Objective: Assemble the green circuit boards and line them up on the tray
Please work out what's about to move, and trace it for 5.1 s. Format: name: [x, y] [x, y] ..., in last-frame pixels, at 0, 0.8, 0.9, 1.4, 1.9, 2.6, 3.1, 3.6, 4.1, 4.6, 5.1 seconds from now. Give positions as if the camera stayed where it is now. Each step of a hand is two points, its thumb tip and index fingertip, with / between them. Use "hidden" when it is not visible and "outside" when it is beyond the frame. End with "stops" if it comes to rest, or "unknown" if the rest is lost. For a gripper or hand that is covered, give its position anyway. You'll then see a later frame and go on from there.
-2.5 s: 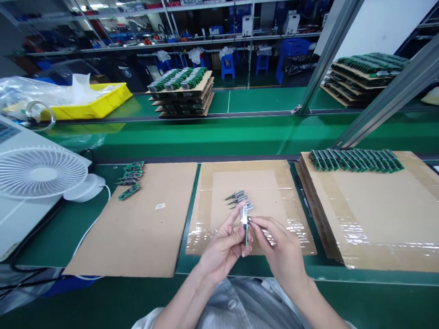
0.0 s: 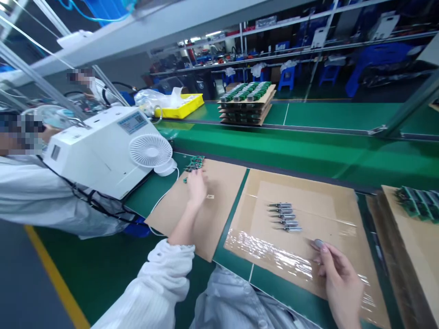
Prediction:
silver coin cell battery: [319, 244] [299, 226] [298, 224] [298, 229] hidden hidden [323, 233] [321, 236] [322, 236] [322, 234] [308, 234]
green circuit board with display: [187, 179] [284, 218] [294, 223] [298, 231] [306, 241] [305, 238] [282, 197] stops
green circuit board with display: hidden hidden hidden hidden hidden hidden hidden hidden [189, 172] [266, 218] [300, 237]
left hand: [211, 177]/[212, 172] [279, 227]/[281, 206] [289, 235]/[288, 207] [295, 234]/[293, 209] [310, 249]/[294, 214] [308, 246]/[297, 212] [280, 197]/[288, 199] [201, 176]/[200, 161] [195, 172]/[194, 172] [272, 217]/[274, 203] [303, 235]/[305, 226]
right hand: [322, 247]/[320, 245] [304, 235]/[299, 230] [303, 235]/[298, 228] [306, 239]/[296, 230] [310, 243]/[299, 233] [311, 238]/[301, 232] [329, 238]/[324, 234] [325, 241]/[324, 237] [326, 240]/[324, 236] [329, 238]/[323, 234] [317, 244]/[309, 238]

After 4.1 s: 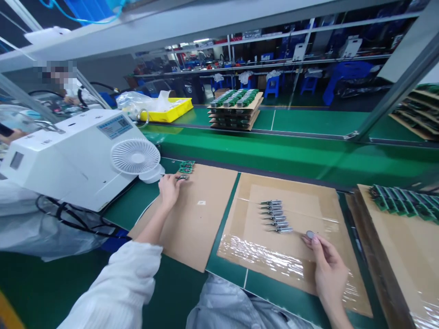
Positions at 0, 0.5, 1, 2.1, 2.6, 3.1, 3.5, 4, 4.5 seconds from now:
silver coin cell battery: [311, 235] [311, 233] [299, 234] hidden hidden [312, 236] [314, 230] [312, 220] [312, 220]
green circuit board with display: [178, 178] [258, 221] [291, 238] [309, 247] [310, 247] [271, 192] [273, 195] hidden hidden
left hand: [184, 178]/[184, 178] [265, 220]/[265, 206] [294, 236]/[295, 227] [325, 254]/[302, 220] [325, 255]/[303, 221] [269, 192]/[274, 192] [274, 193]/[276, 191] [258, 217]/[286, 205] [271, 235]/[280, 204]
right hand: [315, 239]/[312, 235] [317, 237]/[311, 233] [307, 243]/[299, 238] [318, 247]/[305, 240] [318, 244]/[305, 241] [320, 240]/[312, 236] [319, 234]/[313, 234] [263, 231]/[288, 211] [284, 240]/[285, 207]

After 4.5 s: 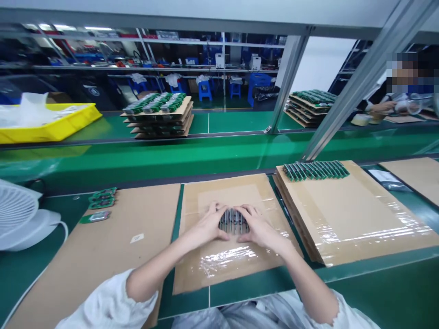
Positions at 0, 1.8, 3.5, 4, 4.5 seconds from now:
bunch of green circuit boards: [233, 221] [213, 220] hidden hidden [249, 238]
left hand: [226, 241]/[229, 206] [211, 230]/[217, 210] unknown
right hand: [239, 240]/[232, 208] [228, 223]/[228, 211] [243, 232]/[242, 223] unknown

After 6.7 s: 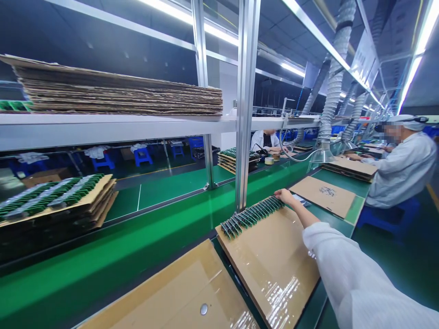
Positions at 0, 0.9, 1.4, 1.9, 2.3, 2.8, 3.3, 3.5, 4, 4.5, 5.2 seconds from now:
silver coin cell battery: [204, 310] [204, 310] [204, 310] [204, 310] [204, 310] [204, 310] [211, 321] [214, 325] outside stops
green circuit board with display: hidden hidden hidden hidden hidden hidden hidden outside outside [135, 325] [132, 326]
right hand: [272, 195]/[273, 193] [275, 190]/[276, 187] [247, 245]/[241, 238] [241, 241]/[238, 237] [248, 247]/[249, 240] unknown

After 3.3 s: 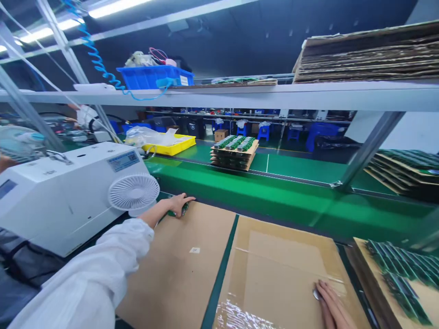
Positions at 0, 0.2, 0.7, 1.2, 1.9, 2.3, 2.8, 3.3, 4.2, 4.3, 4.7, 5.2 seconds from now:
silver coin cell battery: [318, 292] [317, 295] [315, 295] [319, 296] [324, 298] [329, 297] [332, 302] [339, 315] hidden hidden hidden [330, 310]
green circuit board with display: [181, 218] [181, 218] [181, 218] [181, 218] [181, 237] [289, 279] [338, 312] [337, 323] outside outside [327, 310] [297, 280]
green circuit board with display: [185, 207] [185, 208] [188, 208] [271, 241] [270, 247] stops
green circuit board with display: hidden [186, 205] [187, 204] [269, 233] stops
left hand: [178, 217]/[194, 200] [178, 216]/[190, 203] [191, 213]/[194, 204] [268, 250]/[272, 233] [179, 238]/[179, 234] [280, 278]/[280, 270] outside/[321, 292] outside/[319, 285] outside/[325, 289] outside/[323, 289] [327, 320]/[315, 283] [296, 284]/[304, 279]

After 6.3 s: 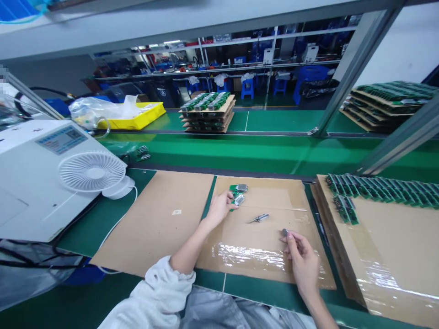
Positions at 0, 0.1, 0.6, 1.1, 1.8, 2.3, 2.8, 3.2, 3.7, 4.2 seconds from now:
silver coin cell battery: [285, 233] [285, 233] [273, 226] [270, 224] hidden hidden [288, 231] [288, 232] [290, 227] [281, 215]
green circuit board with display: [236, 202] [236, 207] [247, 218] [265, 228] [286, 242] [283, 238] [260, 210] [260, 212] [260, 212] hidden
green circuit board with display: [239, 188] [239, 188] [239, 188] [239, 188] [239, 188] [239, 188] [239, 188] [243, 186] [246, 190] [269, 220]
left hand: [238, 207]/[235, 200] [238, 208]/[235, 203] [253, 230]/[253, 207] [269, 236]/[269, 219] [291, 251]/[275, 217] [284, 242]/[276, 216] [258, 211]/[265, 210] [251, 195]/[255, 191] [252, 188]/[254, 189] [279, 221]/[277, 201]
right hand: [289, 236]/[286, 234] [289, 235]/[286, 233] [277, 236]/[273, 230] [276, 234]/[269, 228] [294, 241]/[278, 231] [287, 235]/[276, 231] [294, 234]/[290, 231] [294, 235]/[289, 231] [294, 232]/[290, 228] [286, 224]/[279, 219]

